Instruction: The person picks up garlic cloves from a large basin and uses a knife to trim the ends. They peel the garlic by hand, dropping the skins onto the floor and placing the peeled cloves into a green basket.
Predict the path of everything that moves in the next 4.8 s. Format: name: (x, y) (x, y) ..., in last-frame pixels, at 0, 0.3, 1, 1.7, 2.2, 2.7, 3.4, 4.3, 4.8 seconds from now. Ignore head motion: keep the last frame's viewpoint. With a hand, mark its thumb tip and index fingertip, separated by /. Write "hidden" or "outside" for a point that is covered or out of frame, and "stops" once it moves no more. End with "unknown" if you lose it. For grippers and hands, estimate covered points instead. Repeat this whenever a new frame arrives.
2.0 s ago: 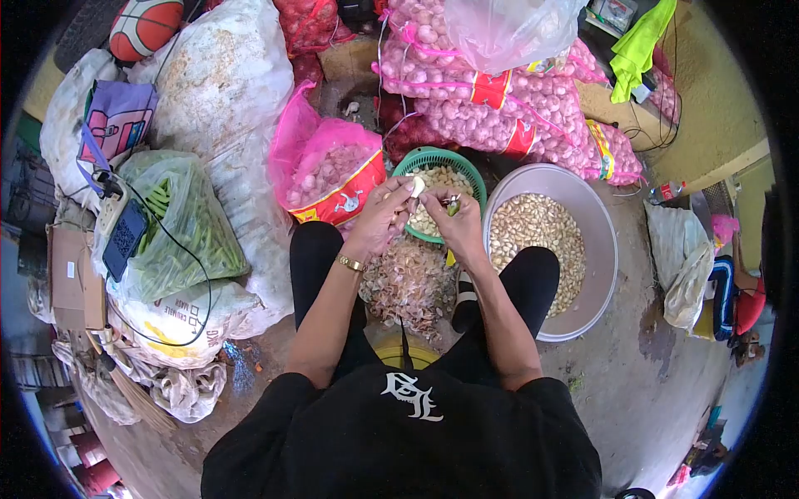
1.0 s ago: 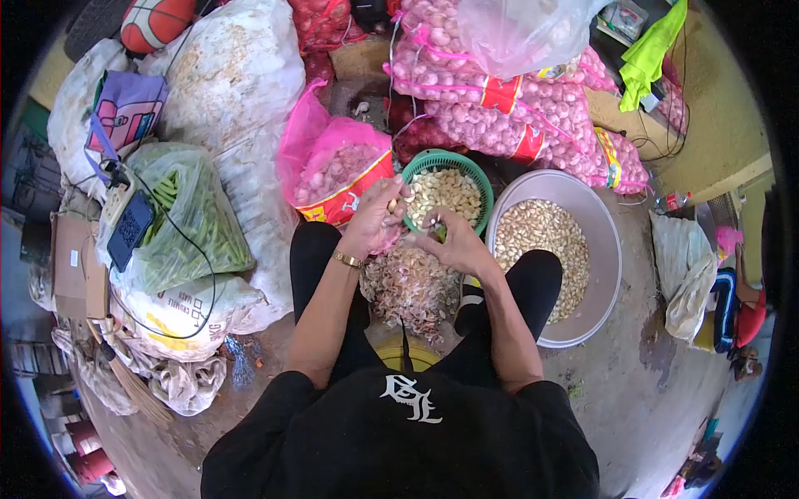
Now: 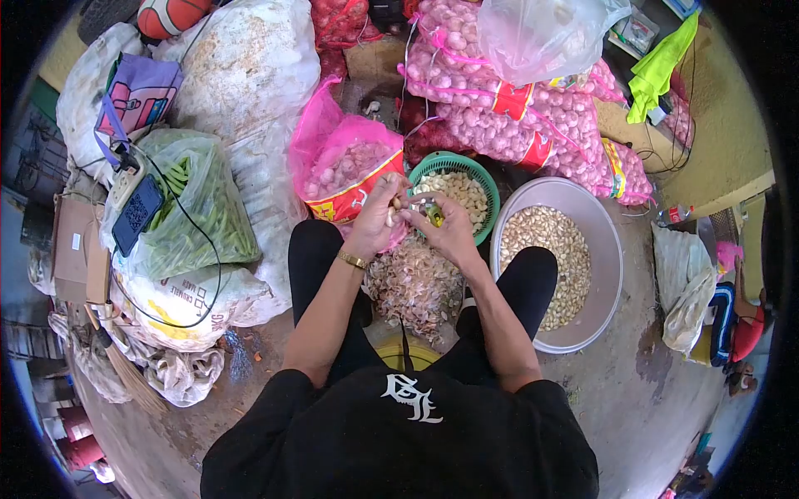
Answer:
small knife with yellow handle: (432, 213) (427, 213) (434, 209) (441, 238) (441, 238) (445, 232) (436, 200) (440, 208) (446, 211)
garlic clove: (399, 203) (407, 207) (407, 206) (415, 190) (414, 189) (415, 183) (415, 192) (424, 191) (423, 189)
left hand: (394, 175)/(401, 182) (410, 180)/(415, 188) (403, 181)/(406, 189) (405, 180)/(417, 176) (409, 180)/(415, 173) (416, 189)/(418, 184) (416, 198)/(418, 190) (421, 194)/(428, 181) (415, 190)/(425, 184)
right hand: (409, 213)/(413, 199) (411, 214)/(414, 203) (411, 209)/(413, 203) (426, 192)/(426, 192) (424, 192)/(426, 190) (442, 180)/(431, 195) (423, 195)/(437, 200) (427, 199)/(429, 201) (432, 198)/(434, 202)

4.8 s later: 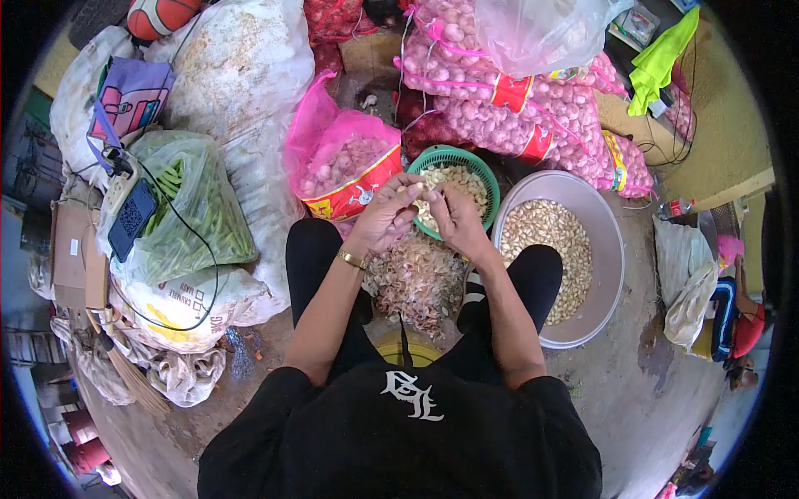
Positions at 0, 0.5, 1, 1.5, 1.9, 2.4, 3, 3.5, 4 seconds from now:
small knife with yellow handle: (444, 210) (427, 236) (431, 229) (446, 211) (443, 209) (450, 199) (452, 201) (456, 199) (461, 196)
garlic clove: (421, 187) (402, 170) (398, 174) (416, 184) (420, 185) stops
left hand: (413, 187)/(423, 182) (395, 174)/(405, 168) (387, 174)/(400, 165) (411, 185)/(416, 179) (415, 186)/(420, 181) (422, 188)/(428, 182) (417, 190)/(422, 183) (419, 189)/(423, 183) (416, 190)/(426, 191)
right hand: (430, 196)/(432, 200) (413, 237)/(422, 229) (416, 235)/(418, 217) (428, 201)/(427, 189) (427, 209)/(430, 189) (434, 197)/(438, 188) (431, 189)/(430, 186) (434, 186)/(430, 190) (440, 187)/(435, 187)

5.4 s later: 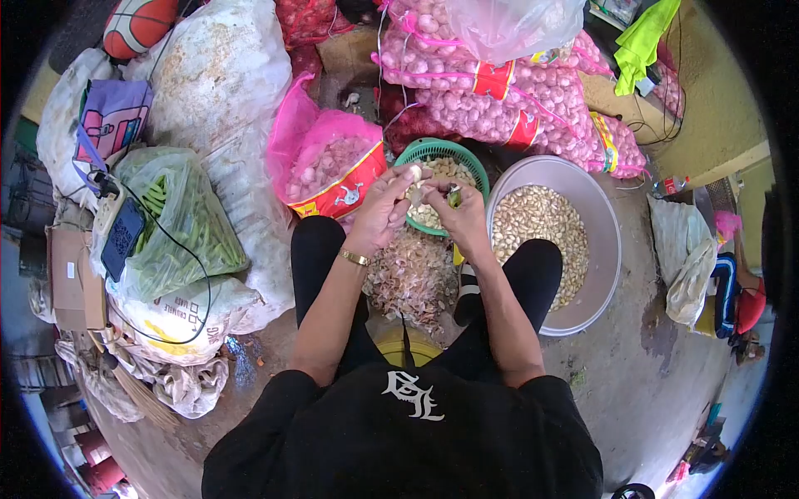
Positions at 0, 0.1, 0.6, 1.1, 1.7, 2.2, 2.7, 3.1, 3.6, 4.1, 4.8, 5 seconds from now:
small knife with yellow handle: (453, 198) (453, 197) (448, 203) (455, 200) (437, 243) (426, 219) (433, 202) (438, 202) (439, 199) (437, 237) (442, 226) (440, 216)
garlic clove: hidden hidden hidden hidden hidden (372, 179) (393, 188) (400, 190) (408, 187) (411, 182) (401, 178) (403, 179)
left hand: (406, 171)/(420, 171) (412, 174)/(422, 174) (399, 168)/(413, 169) (411, 173)/(421, 180) (408, 157)/(411, 163) (358, 162)/(388, 181) (392, 181)/(406, 191) (393, 185)/(406, 175) (404, 212)/(405, 168) (405, 191)/(412, 181) (395, 178)/(401, 171) (394, 179)/(399, 177)
right hand: (427, 190)/(426, 188) (427, 190)/(424, 188) (424, 196)/(425, 196) (436, 190)/(434, 185) (427, 253)/(424, 242) (410, 224)/(417, 213) (406, 200)/(406, 187) (407, 198)/(412, 176) (406, 199)/(410, 186) (422, 181)/(421, 178) (434, 176)/(424, 188) (427, 183)/(424, 189)

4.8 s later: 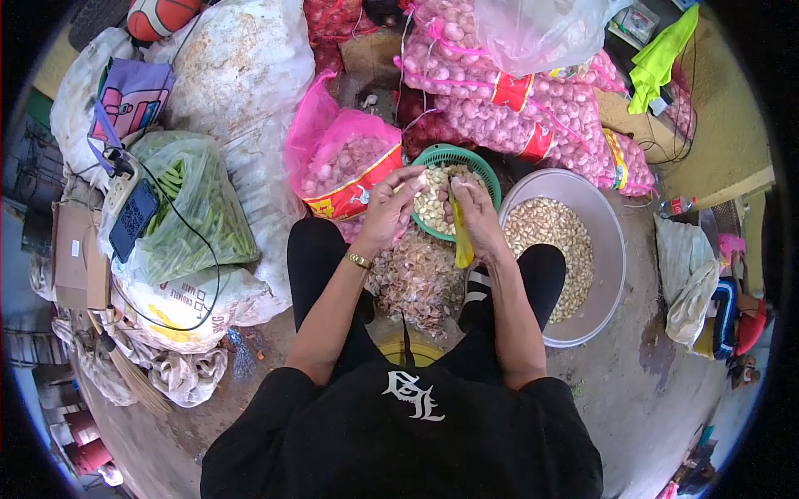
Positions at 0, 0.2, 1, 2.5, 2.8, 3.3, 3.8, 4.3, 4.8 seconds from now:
small knife with yellow handle: (459, 230) (457, 220) (460, 234) (459, 206) (458, 208) (443, 221) (451, 215) (450, 206) (446, 205)
garlic clove: (422, 180) (424, 181) (428, 191) (424, 189) (427, 193) (403, 172) (411, 178) (416, 181) (428, 193)
left hand: (416, 180)/(423, 174) (415, 180)/(420, 179) (420, 189)/(427, 191) (417, 188)/(422, 176) (423, 193)/(422, 188) (396, 173)/(399, 164) (401, 177)/(407, 168) (406, 182)/(416, 173) (417, 189)/(428, 180)
right hand: (455, 181)/(444, 192) (447, 186)/(443, 193) (436, 189)/(435, 211) (431, 199)/(436, 192) (436, 197)/(444, 191) (436, 228)/(425, 208) (422, 209)/(427, 197) (434, 201)/(440, 189) (427, 205)/(440, 195)

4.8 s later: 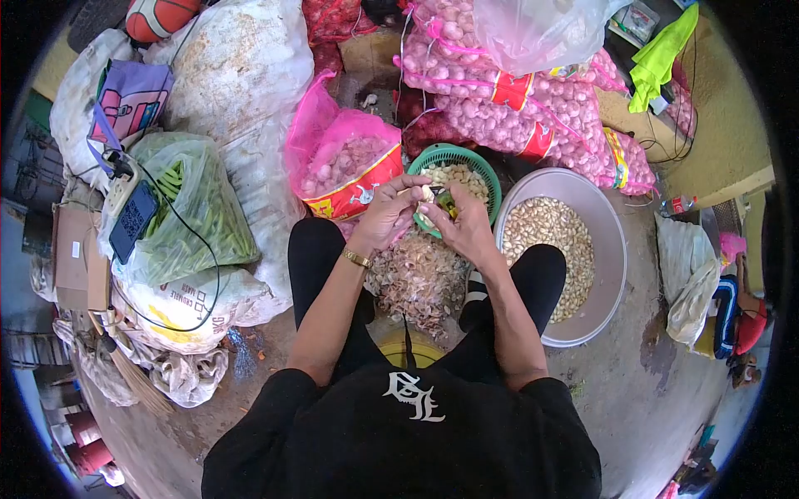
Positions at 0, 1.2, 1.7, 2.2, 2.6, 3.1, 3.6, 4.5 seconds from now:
left hand: (417, 190)/(428, 180) (417, 198)/(425, 194) (415, 196)/(426, 196) (419, 191)/(430, 192) (427, 196)/(440, 189) (427, 195)/(432, 196) (426, 198)/(426, 192) (428, 197)/(436, 191)
right hand: (426, 205)/(440, 195) (421, 212)/(441, 209) (423, 215)/(437, 212) (426, 211)/(444, 212) (431, 204)/(440, 207) (429, 203)/(445, 207) (427, 202)/(450, 204) (431, 200)/(452, 202)

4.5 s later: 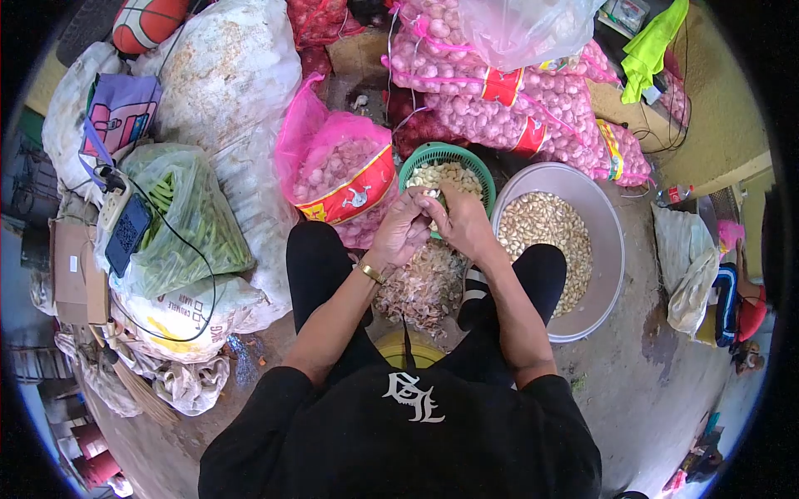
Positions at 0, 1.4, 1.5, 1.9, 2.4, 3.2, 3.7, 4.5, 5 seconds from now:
small knife with yellow handle: (441, 200) (444, 212) (441, 216) (446, 223) (444, 205) (443, 205) (446, 201) (446, 204) (451, 217)
garlic clove: (431, 193) (416, 182) (408, 182) (406, 188) (414, 192) (418, 194) (423, 189) (421, 196) (404, 185)
left hand: (418, 199)/(426, 193) (408, 183)/(414, 181) (400, 183)/(409, 178) (398, 191)/(401, 180) (407, 194)/(409, 182) (414, 198)/(411, 188) (417, 202)/(416, 189) (418, 203)/(422, 190) (400, 195)/(404, 179)
right hand: (422, 203)/(443, 203) (428, 225)/(447, 200) (426, 236)/(440, 204) (431, 227)/(437, 213) (429, 204)/(439, 190) (426, 203)/(439, 200) (429, 196)/(440, 198) (427, 204)/(439, 204) (425, 224)/(435, 206)

